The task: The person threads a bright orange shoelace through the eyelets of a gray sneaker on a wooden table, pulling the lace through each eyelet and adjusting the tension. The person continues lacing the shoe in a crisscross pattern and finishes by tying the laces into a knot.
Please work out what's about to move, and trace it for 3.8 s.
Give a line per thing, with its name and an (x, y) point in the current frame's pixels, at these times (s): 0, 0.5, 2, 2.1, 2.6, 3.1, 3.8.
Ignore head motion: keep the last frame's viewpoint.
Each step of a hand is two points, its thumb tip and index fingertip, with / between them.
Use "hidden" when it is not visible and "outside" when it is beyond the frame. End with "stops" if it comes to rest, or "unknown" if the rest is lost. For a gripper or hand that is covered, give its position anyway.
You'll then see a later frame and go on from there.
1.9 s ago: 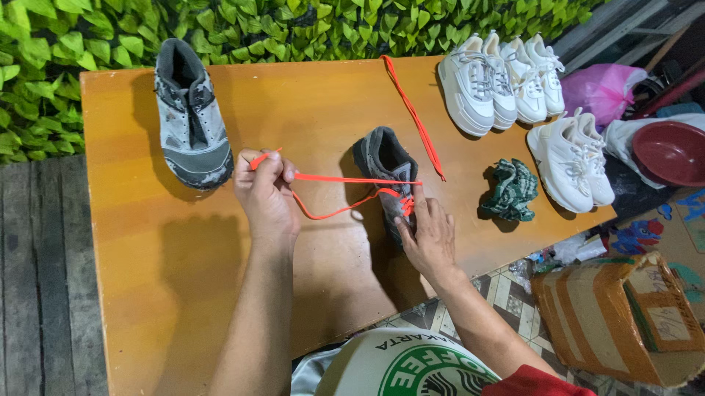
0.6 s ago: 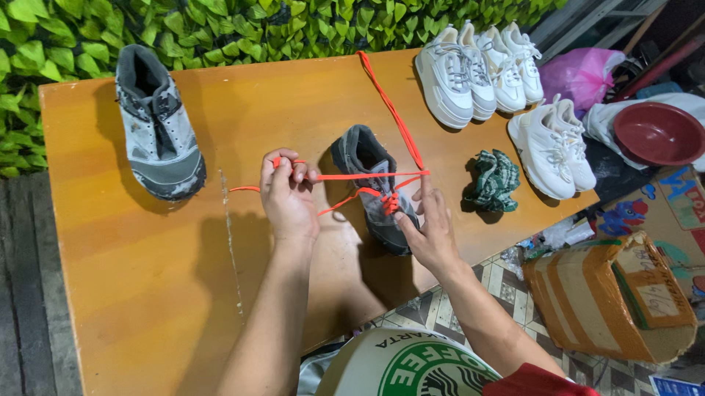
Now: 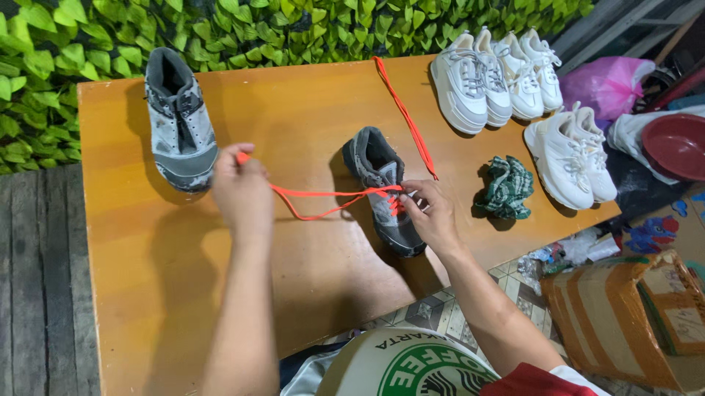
bright orange shoelace: (336, 197) (348, 204) (388, 197) (388, 197) (387, 191) (394, 199) (410, 197)
left hand: (252, 161)/(250, 147) (386, 177)/(387, 175) (387, 192)/(387, 196) (374, 195)/(379, 199) (375, 185)/(374, 188) (384, 206)/(380, 204) (400, 204)/(405, 210)
right hand: (402, 198)/(404, 186) (397, 193)/(398, 192) (411, 193)/(412, 193) (414, 195)/(415, 194) (423, 195)/(420, 194) (417, 186)/(414, 188) (439, 192)/(440, 193)

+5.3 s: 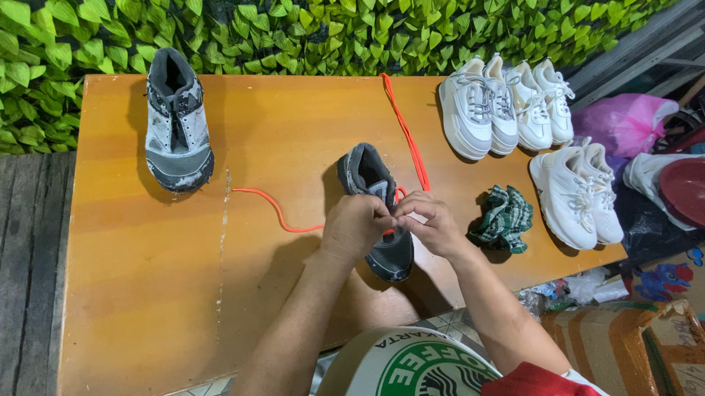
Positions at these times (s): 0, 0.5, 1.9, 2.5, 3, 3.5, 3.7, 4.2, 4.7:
bright orange shoelace: (389, 223) (384, 221) (378, 223) (381, 223) (375, 221) (366, 216) (363, 215) (373, 222) (374, 221)
left hand: (394, 222)/(386, 224) (370, 208)/(380, 196) (366, 213)/(367, 208) (361, 214)/(359, 214) (364, 218)/(351, 219) (317, 190)/(326, 193) (288, 188)/(288, 194) (358, 205)/(352, 214) (358, 210)/(356, 211)
right hand: (396, 222)/(397, 219) (399, 208)/(402, 207) (374, 208)/(374, 203) (387, 215)/(391, 205) (396, 209)/(398, 211) (396, 217)/(401, 220) (398, 206)/(401, 207) (396, 228)/(400, 222) (399, 211)/(399, 210)

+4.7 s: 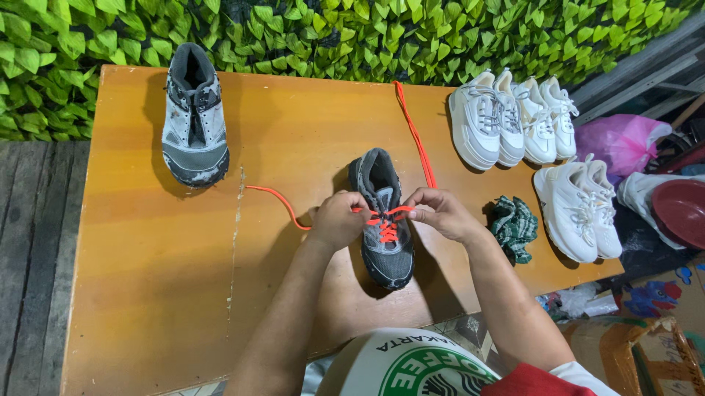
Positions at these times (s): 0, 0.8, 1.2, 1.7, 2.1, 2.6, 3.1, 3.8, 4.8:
dark gray sneaker: (382, 219) (370, 218) stops
bright orange shoelace: (383, 222) (369, 221) (368, 222) (367, 223) (367, 223) (367, 224) (370, 222) (358, 217) (364, 219)
left hand: (368, 211)/(366, 212) (355, 190)/(349, 207) (353, 209)/(351, 209) (354, 201)/(355, 219) (349, 207)/(351, 223) (360, 209)/(361, 221) (355, 217)/(349, 223) (278, 182)/(272, 178) (350, 204)/(346, 203)
right hand: (408, 214)/(408, 213) (394, 220)/(397, 220) (390, 218)/(391, 219) (389, 218)/(391, 217) (390, 218)/(391, 217) (390, 218)/(391, 218) (390, 217)/(389, 217) (385, 226)/(387, 218) (389, 212)/(388, 202)

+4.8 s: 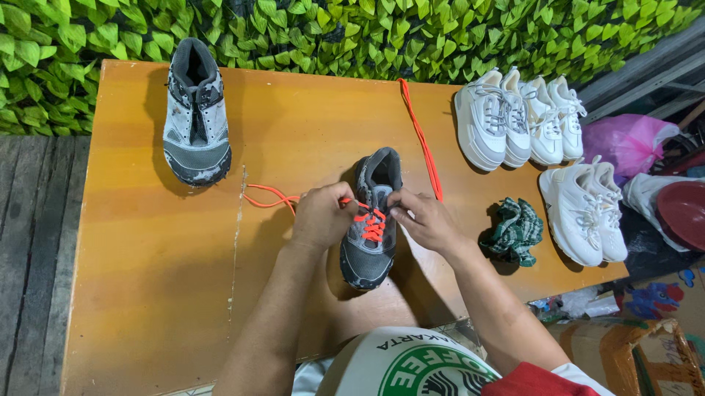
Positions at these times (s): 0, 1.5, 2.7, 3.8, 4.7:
bright orange shoelace: (368, 220) (387, 218) (390, 203) (392, 213) (382, 221)
left hand: (355, 204)/(351, 203) (388, 219)/(390, 217) (403, 205)/(404, 207) (393, 220)/(392, 218) (399, 230)/(400, 228)
right hand: (393, 213)/(392, 203) (426, 205)/(416, 206) (417, 207)/(404, 196) (418, 207)/(413, 208) (416, 216)/(413, 194)

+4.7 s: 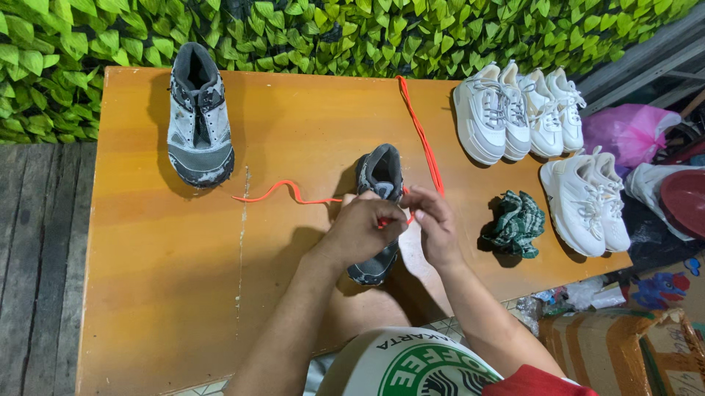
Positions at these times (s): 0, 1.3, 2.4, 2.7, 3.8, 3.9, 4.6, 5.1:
left hand: (400, 229)/(402, 226) (395, 224)/(393, 223) (372, 212)/(376, 207) (376, 207)/(381, 206) (379, 205)/(384, 202) (380, 206)/(383, 202) (384, 211)/(384, 210) (387, 213)/(389, 210)
right hand: (417, 214)/(414, 192) (410, 226)/(407, 226) (403, 210)/(397, 205) (401, 210)/(399, 207) (400, 212)/(392, 206) (401, 212)/(393, 207) (400, 213)/(393, 209) (401, 209)/(405, 193)

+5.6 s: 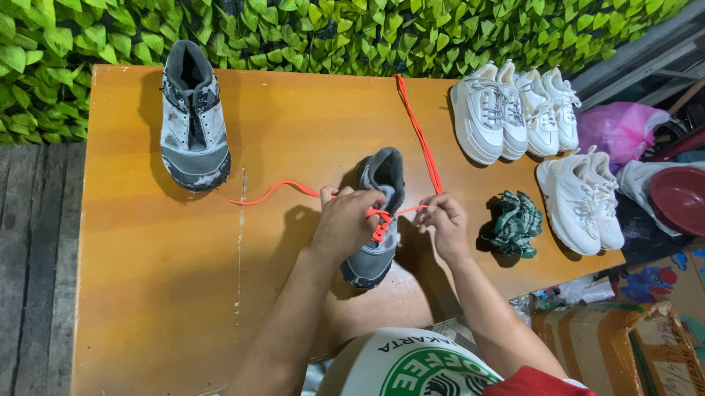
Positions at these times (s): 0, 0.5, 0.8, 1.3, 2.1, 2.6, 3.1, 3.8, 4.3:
left hand: (374, 218)/(384, 204) (357, 224)/(363, 205) (347, 217)/(354, 213) (366, 207)/(362, 203) (373, 217)/(367, 211) (372, 219)/(368, 210) (373, 218)/(369, 213) (379, 220)/(377, 211) (379, 219)/(374, 211)
right hand: (430, 207)/(427, 209) (402, 207)/(395, 217) (435, 199)/(424, 205) (406, 213)/(399, 224) (457, 193)/(442, 198) (422, 206)/(451, 190) (417, 216)/(419, 215) (398, 221)/(403, 215) (395, 220)/(400, 216)

